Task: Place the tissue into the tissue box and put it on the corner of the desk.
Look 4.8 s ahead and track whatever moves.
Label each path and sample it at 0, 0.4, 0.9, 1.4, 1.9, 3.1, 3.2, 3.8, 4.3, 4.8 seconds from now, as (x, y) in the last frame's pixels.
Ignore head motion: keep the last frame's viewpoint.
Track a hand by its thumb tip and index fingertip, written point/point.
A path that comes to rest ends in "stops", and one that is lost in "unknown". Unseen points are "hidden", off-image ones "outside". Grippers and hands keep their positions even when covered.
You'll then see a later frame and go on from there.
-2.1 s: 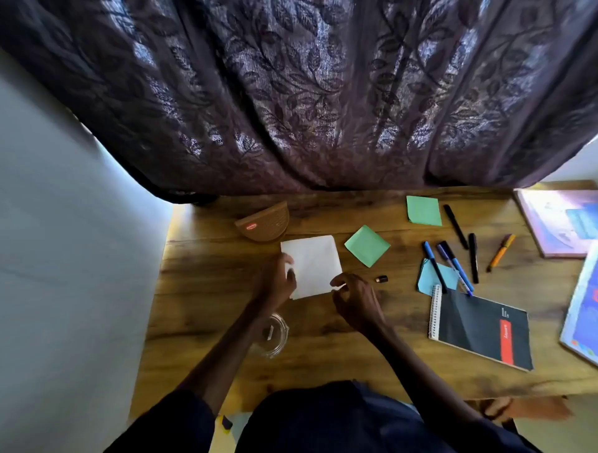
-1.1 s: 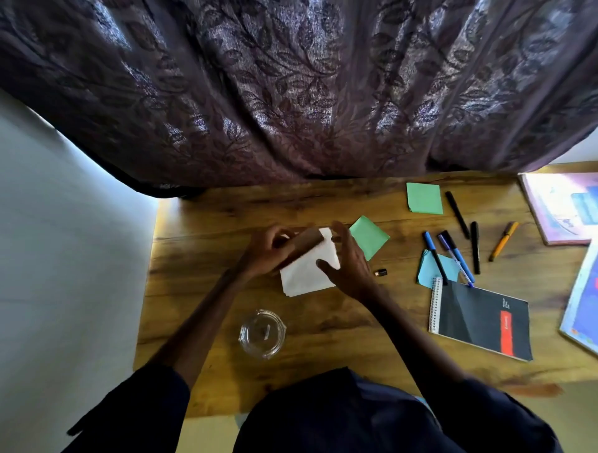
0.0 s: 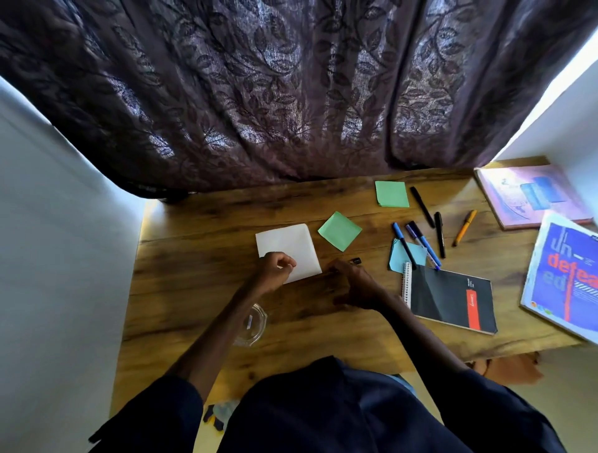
white tissue stack: (292, 247) (288, 251) (284, 248) (284, 248) (283, 224) (311, 226) (322, 227) (321, 229) (333, 243) (334, 282)
left hand: (290, 264)/(294, 264) (270, 248)/(261, 233) (274, 253)/(262, 233) (274, 251)/(262, 234) (272, 228)/(265, 221) (288, 233)/(289, 232) (293, 240)/(292, 237) (321, 246)/(319, 246) (317, 238)/(323, 247) (320, 232)/(321, 238)
right hand: (331, 297)/(326, 267) (311, 255)/(323, 251) (299, 264)/(311, 247) (299, 253)/(315, 247) (303, 226)/(310, 222) (340, 215)/(343, 216) (351, 215)/(353, 217) (319, 247)/(319, 240) (320, 264)/(326, 250) (334, 258)/(331, 249)

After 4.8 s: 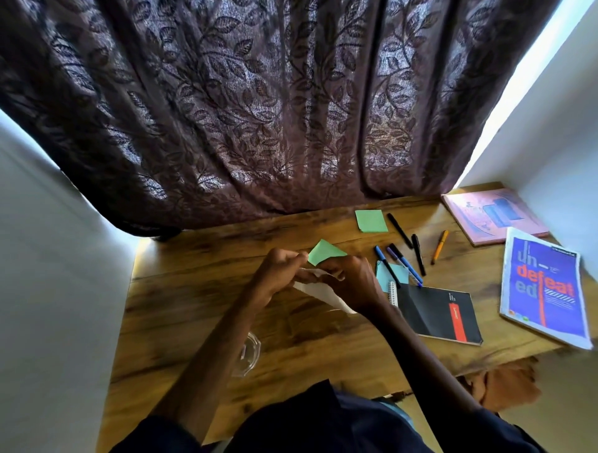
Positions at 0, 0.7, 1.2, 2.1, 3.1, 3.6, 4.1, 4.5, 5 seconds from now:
white tissue stack: (320, 290) (325, 288) (323, 297) (323, 300) (317, 309) (319, 310) (313, 311) (312, 309) (312, 305)
brown tissue holder: (321, 321) (321, 321) (321, 321) (321, 321) (321, 325) (310, 320) (305, 319) (303, 316) (303, 312)
left hand: (306, 252)/(308, 258) (328, 266)/(316, 268) (308, 281)/(306, 287) (313, 297)/(311, 291) (307, 319)/(308, 294) (297, 301)/(289, 288) (300, 306)/(292, 291) (299, 310)/(296, 286) (315, 324)/(303, 299)
right hand: (321, 276)/(318, 268) (323, 271)/(318, 266) (336, 281)/(331, 271) (329, 291)/(327, 285) (327, 309)/(323, 298) (325, 310)/(328, 301) (318, 327)/(324, 312) (323, 333)/(326, 322) (317, 318)/(323, 304)

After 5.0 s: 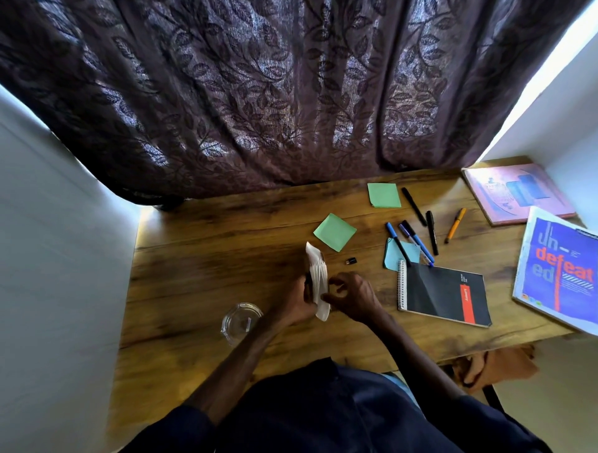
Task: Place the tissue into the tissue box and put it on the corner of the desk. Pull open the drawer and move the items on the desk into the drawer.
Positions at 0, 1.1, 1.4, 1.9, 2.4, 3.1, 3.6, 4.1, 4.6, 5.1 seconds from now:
white tissue stack: (319, 281) (211, 234) (154, 238) (147, 251) stops
brown tissue holder: (309, 288) (222, 238) (166, 240) (163, 245) stops
wooden desk drawer: hidden hidden hidden hidden hidden hidden hidden hidden (481, 350) (493, 362)
left hand: (321, 302)/(310, 276) (222, 248)/(208, 248) (164, 247)/(154, 261) (175, 253)/(135, 243) (233, 312)/(223, 305) (323, 292)/(323, 281) (478, 349)/(468, 341) (503, 371)/(510, 381) (445, 353)/(462, 346) (467, 387)/(483, 382)
right hand: (323, 295)/(330, 282) (258, 252)/(255, 257) (235, 247)/(233, 253) (240, 259)/(247, 266) (270, 303)/(278, 307) (357, 307)/(356, 310) (488, 346)/(480, 344) (561, 365)/(538, 366) (552, 337)/(505, 333) (573, 371)/(525, 368)

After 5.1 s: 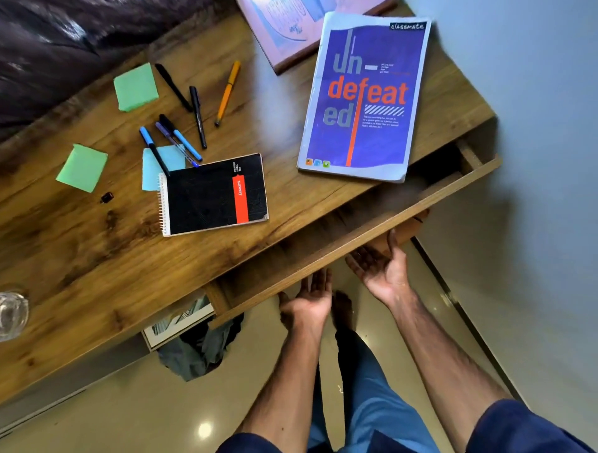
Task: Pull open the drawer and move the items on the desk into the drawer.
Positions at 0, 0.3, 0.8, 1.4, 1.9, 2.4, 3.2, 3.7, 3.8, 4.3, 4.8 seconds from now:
wooden desk drawer: (350, 238) (351, 245) (355, 234) (357, 248) (373, 271) (383, 283) (389, 284) stops
left hand: (283, 285)/(311, 271) (290, 306)/(321, 293) (341, 280)/(334, 272) (336, 352)/(329, 357) (378, 437)/(362, 427) outside outside/(163, 451) (38, 406)/(57, 389) (44, 383)/(60, 367) (61, 273)/(67, 264) (76, 250)/(74, 223)
right hand: (389, 229)/(362, 238) (402, 253)/(375, 260) (344, 270)/(349, 254) (352, 335)/(369, 334) (398, 411)/(409, 407) (414, 449)/(426, 435) outside/(201, 449) (77, 392)/(78, 392) (77, 363)/(77, 363) (89, 250)/(93, 249) (95, 216)/(97, 216)

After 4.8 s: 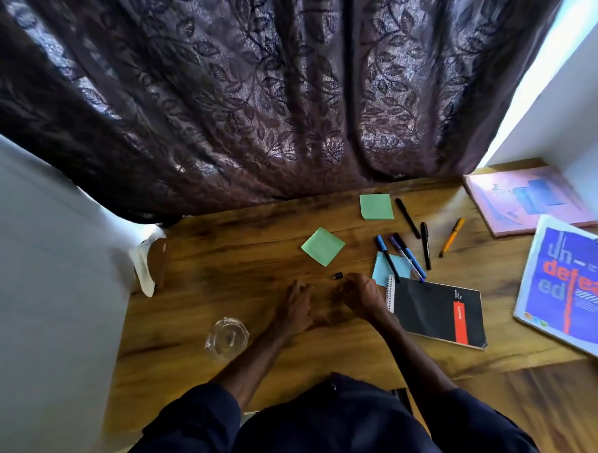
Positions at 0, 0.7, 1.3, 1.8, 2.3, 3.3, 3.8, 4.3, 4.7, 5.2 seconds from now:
small black USB drive: (337, 276) (337, 292) (401, 381) (450, 427) (449, 435) (444, 444) (444, 444) hidden hidden hidden
left hand: (310, 309)/(312, 286) (310, 315)/(314, 291) (361, 374)/(367, 366) (423, 430)/(427, 419) (439, 439)/(436, 421) (436, 439)/(438, 424) (415, 386)/(416, 378) (347, 310)/(349, 306) (337, 306)/(340, 303) (273, 307)/(276, 303)
right hand: (342, 290)/(343, 291) (336, 293)/(344, 297) (398, 390)/(402, 393) (451, 436)/(454, 447) (450, 442)/(450, 449) (450, 440)/(463, 442) (449, 365)/(453, 367) (366, 312)/(372, 312) (353, 303)/(361, 302) (292, 317)/(288, 317)

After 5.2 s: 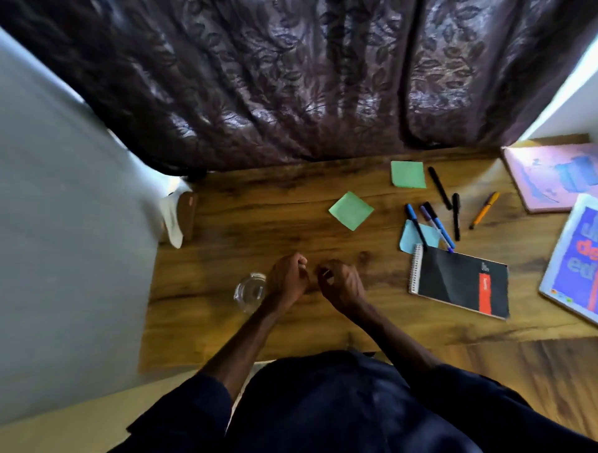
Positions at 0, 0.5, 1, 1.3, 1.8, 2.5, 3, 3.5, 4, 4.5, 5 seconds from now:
clear glass ashtray: (250, 292) (267, 289) (312, 254) (302, 248) (231, 251) (189, 267) (188, 264) (186, 266) (186, 266) (186, 266) hidden
left hand: (304, 265)/(306, 262) (265, 287)/(251, 275) (302, 259)/(296, 246) (289, 246)/(287, 242) (217, 258)/(219, 264) (171, 269)/(160, 278) (169, 254)/(162, 263) (294, 254)/(293, 255) (371, 281)/(369, 280) (435, 330)/(428, 325) (531, 308)/(522, 308)
right hand: (323, 276)/(318, 276) (305, 273)/(304, 275) (326, 255)/(323, 244) (313, 242)/(315, 240) (261, 238)/(264, 249) (226, 253)/(226, 257) (246, 253)/(246, 256) (313, 262)/(312, 264) (381, 301)/(377, 301) (456, 333)/(447, 328) (580, 328)/(568, 320)

